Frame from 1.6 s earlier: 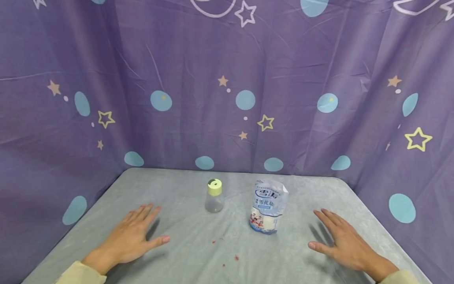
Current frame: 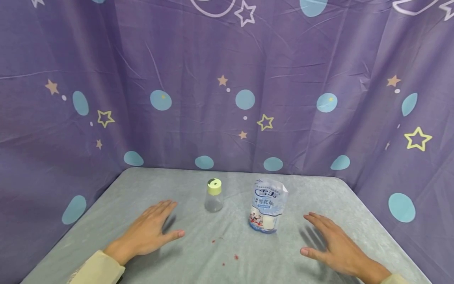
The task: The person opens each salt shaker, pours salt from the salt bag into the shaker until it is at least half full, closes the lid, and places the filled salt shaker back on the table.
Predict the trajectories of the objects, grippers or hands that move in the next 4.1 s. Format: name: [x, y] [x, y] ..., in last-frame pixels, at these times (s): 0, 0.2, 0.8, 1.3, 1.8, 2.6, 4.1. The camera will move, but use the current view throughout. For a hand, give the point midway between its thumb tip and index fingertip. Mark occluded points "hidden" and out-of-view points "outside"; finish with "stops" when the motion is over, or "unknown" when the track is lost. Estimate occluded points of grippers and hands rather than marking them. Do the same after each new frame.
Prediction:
left hand: [175, 216] [176, 215] [182, 214] [188, 211] [193, 208] [199, 202] [209, 194]
right hand: [298, 232] [297, 232] [293, 235] [291, 238] [288, 240] [284, 243] [283, 247]

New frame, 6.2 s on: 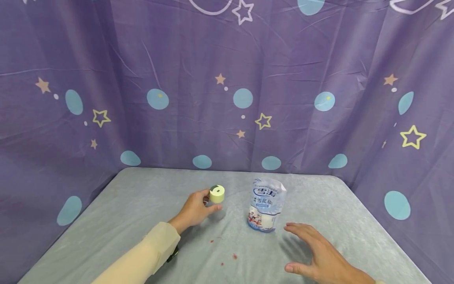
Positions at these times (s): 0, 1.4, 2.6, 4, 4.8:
clear salt shaker with light green lid: [215, 201] [224, 217] [231, 230] [237, 246] [239, 252]
left hand: [213, 202] [221, 216] [230, 232] [236, 245] [238, 251]

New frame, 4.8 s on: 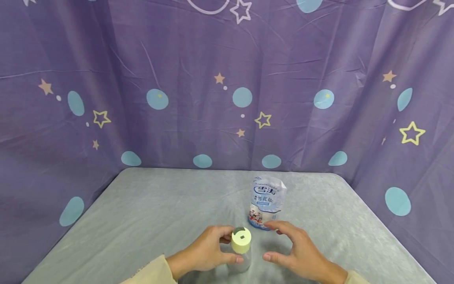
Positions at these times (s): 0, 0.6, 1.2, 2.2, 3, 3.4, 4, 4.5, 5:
clear salt shaker with light green lid: [240, 249] [242, 251] [242, 251] [243, 251] [244, 251] [246, 251] stops
left hand: [239, 248] [240, 250] [241, 250] [242, 254] [244, 255] [245, 256] [246, 262] stops
right hand: [258, 240] [254, 241] [249, 242] [240, 242] [236, 244] [238, 244] [244, 243] stops

